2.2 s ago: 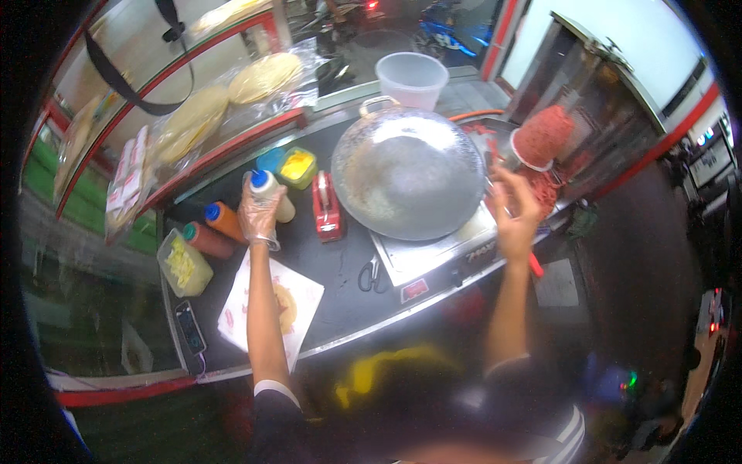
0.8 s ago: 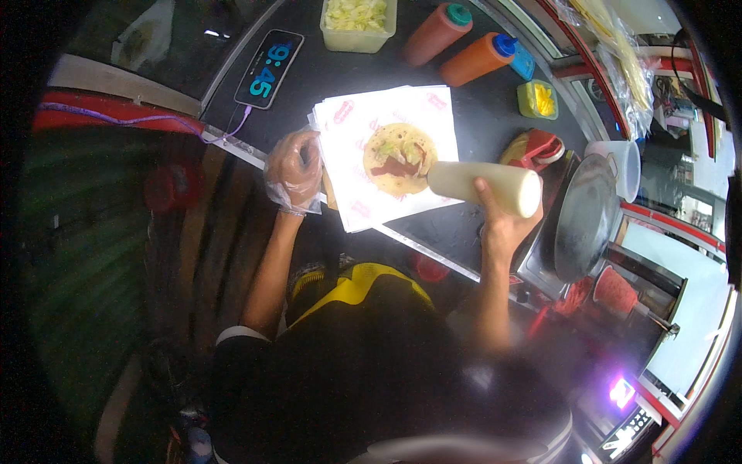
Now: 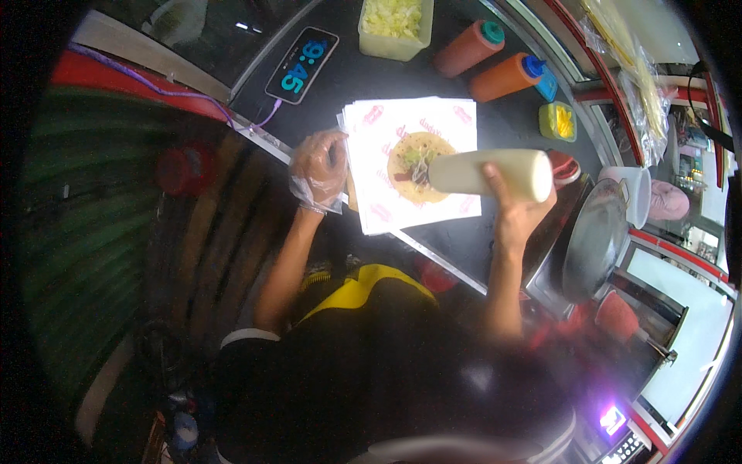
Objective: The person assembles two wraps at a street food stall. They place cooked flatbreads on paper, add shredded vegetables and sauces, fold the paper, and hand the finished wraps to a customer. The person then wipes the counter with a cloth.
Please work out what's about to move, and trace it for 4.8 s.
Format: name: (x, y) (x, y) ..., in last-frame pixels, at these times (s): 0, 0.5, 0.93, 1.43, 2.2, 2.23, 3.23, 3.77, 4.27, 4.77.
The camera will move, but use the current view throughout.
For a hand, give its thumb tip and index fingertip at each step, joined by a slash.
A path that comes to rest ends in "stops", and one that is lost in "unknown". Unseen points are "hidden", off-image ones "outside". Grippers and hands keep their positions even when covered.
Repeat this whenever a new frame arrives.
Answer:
white sauce squeeze bottle with blue cap: (489, 174) (458, 199) (496, 172) (533, 142) stops
orange sauce squeeze bottle with blue cap: (507, 78) (507, 78) (507, 78) (512, 72) (511, 217) (502, 215) (507, 194) (527, 103) (514, 88) (514, 88)
red sauce squeeze bottle with green cap: (468, 49) (468, 49) (468, 49) (468, 49) (468, 49) (468, 49) (468, 49) (468, 49) (471, 40) (620, 237)
left hand: (341, 142)/(343, 137) (387, 184)/(414, 185) (502, 185)/(499, 148) (537, 103)/(515, 51) (326, 141)/(315, 118) (325, 145)/(316, 123) (337, 165)/(335, 150) (530, 131)/(528, 85) (501, 48)/(481, 8) (436, 194)/(391, 78)
right hand: (483, 164)/(509, 155) (443, 222)/(476, 177) (471, 274)/(511, 263) (505, 274)/(528, 262) (505, 217)/(543, 200) (498, 213)/(537, 200) (502, 187)/(543, 188) (491, 281)/(556, 253) (511, 283)/(546, 259) (622, 227)/(616, 179)

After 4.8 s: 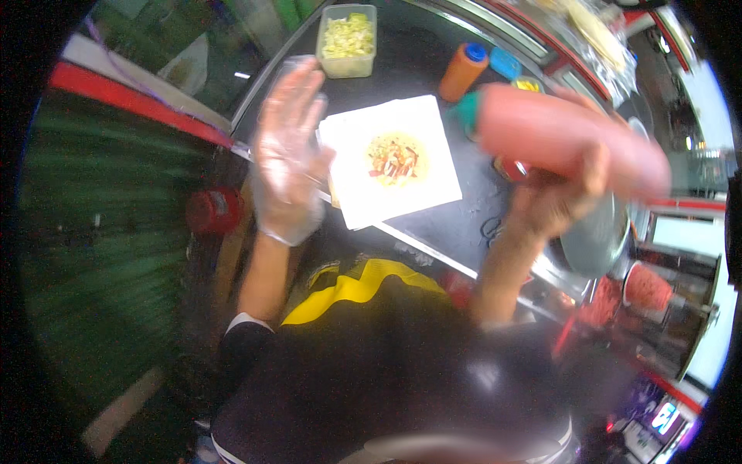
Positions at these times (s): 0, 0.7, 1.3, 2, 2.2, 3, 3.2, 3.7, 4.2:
red sauce squeeze bottle with green cap: (562, 139) (404, 155) (394, 63) stops
flatbread wrap with filling: (397, 159) (397, 159) (397, 159) (405, 164) (404, 166) (404, 165) (402, 167) (398, 172) (378, 168)
left hand: (340, 139)/(301, 74) (405, 126)/(411, 124) (357, 145)/(353, 138) (366, 176)/(372, 170) (365, 177)/(369, 167) (389, 178)/(381, 167) (390, 180)/(379, 168) (384, 185)/(394, 168) (375, 183)/(398, 171)
right hand: (559, 128)/(547, 95) (396, 232)/(454, 156) (442, 190)/(449, 172) (436, 189)/(441, 172) (437, 186)/(441, 170) (413, 150)/(407, 133) (403, 180)/(393, 147) (421, 152)/(427, 129) (359, 231)/(362, 218)

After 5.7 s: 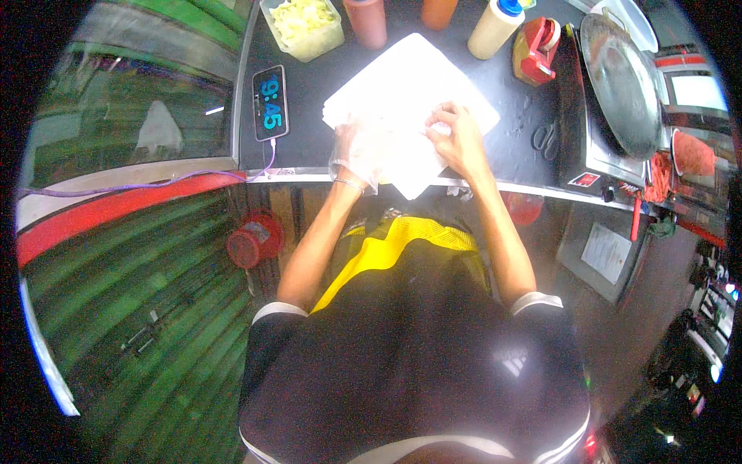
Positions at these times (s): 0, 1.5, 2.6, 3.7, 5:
flatbread wrap with filling: (403, 133) (392, 105) (392, 142) (387, 128) (415, 120)
white printed wrapping paper sheet: (408, 128) (398, 102) (396, 133) (389, 123) (415, 120)
left hand: (387, 137)/(390, 127) (401, 63)/(397, 47) (383, 147)/(384, 136) (373, 107)/(365, 107) (402, 134)/(403, 116)
right hand: (426, 134)/(431, 124) (397, 120)/(384, 93) (409, 151)/(401, 131) (400, 133)/(389, 113) (452, 111)/(451, 93)

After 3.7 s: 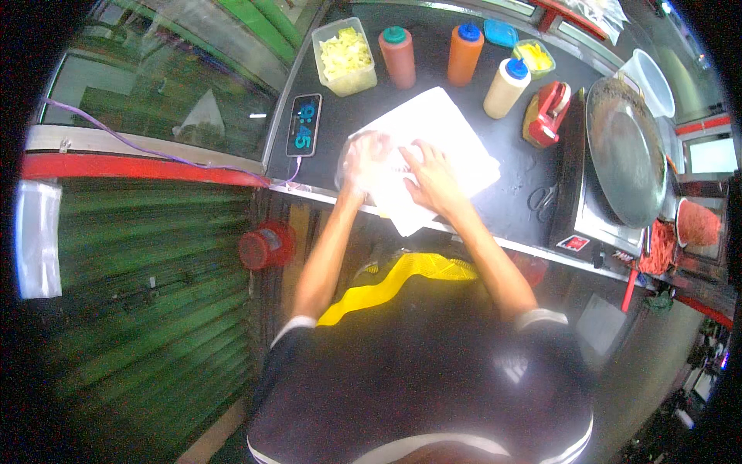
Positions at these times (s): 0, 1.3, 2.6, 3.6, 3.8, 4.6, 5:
flatbread wrap with filling: (400, 169) (425, 167) (422, 168) (452, 168) (455, 157) (447, 151) (448, 142)
white printed wrapping paper sheet: (402, 165) (425, 167) (422, 168) (452, 168) (455, 157) (447, 151) (448, 142)
left hand: (391, 148)/(385, 147) (413, 178)/(417, 161) (418, 180)/(421, 172) (428, 175)/(432, 169) (446, 173)/(445, 158) (447, 164)/(445, 151) (449, 157)/(448, 144)
right hand: (409, 176)/(403, 156) (457, 163)/(459, 147) (513, 153)/(513, 152) (467, 162)/(462, 155) (464, 151)/(466, 132) (449, 149)/(454, 136) (442, 148)/(453, 123)

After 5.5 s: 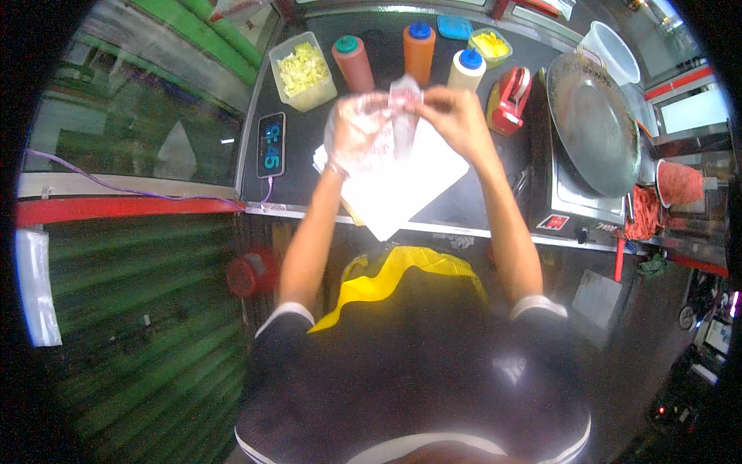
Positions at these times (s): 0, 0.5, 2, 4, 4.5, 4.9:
flatbread wrap with filling: (405, 116) (383, 187) (394, 176) (389, 159) stops
white printed wrapping paper sheet: (405, 116) (383, 187) (394, 176) (389, 159) stops
left hand: (396, 115)/(395, 106) (385, 189)/(383, 189) (393, 186)/(389, 189) (346, 240)/(361, 229) (285, 230)/(327, 184) (285, 231)/(334, 181)
right hand: (408, 108)/(415, 106) (493, 141)/(489, 139) (401, 166)/(410, 143) (353, 237)/(341, 232) (372, 188)/(366, 177) (380, 193)/(374, 186)

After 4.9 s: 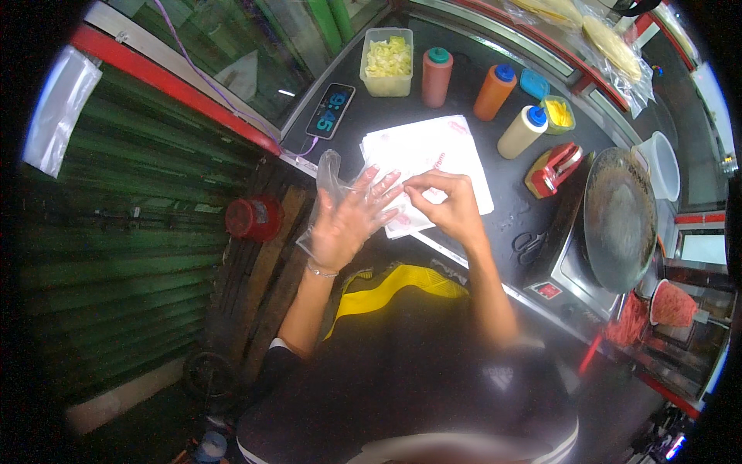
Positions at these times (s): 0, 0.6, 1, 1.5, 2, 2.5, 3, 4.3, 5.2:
translucent plastic bag: (60, 110) (60, 110) (60, 110) (60, 110) hidden (116, 96) (388, 193) (400, 183) (412, 158)
left hand: (314, 185)/(377, 164) (353, 232)/(383, 191) (241, 190)/(250, 165) unknown
right hand: (411, 193)/(408, 184) (423, 138)/(419, 136) outside (461, 72)/(464, 48) (475, 84)/(471, 62) (426, 121)/(423, 93) (401, 154)/(401, 158) (431, 168)/(444, 147) outside

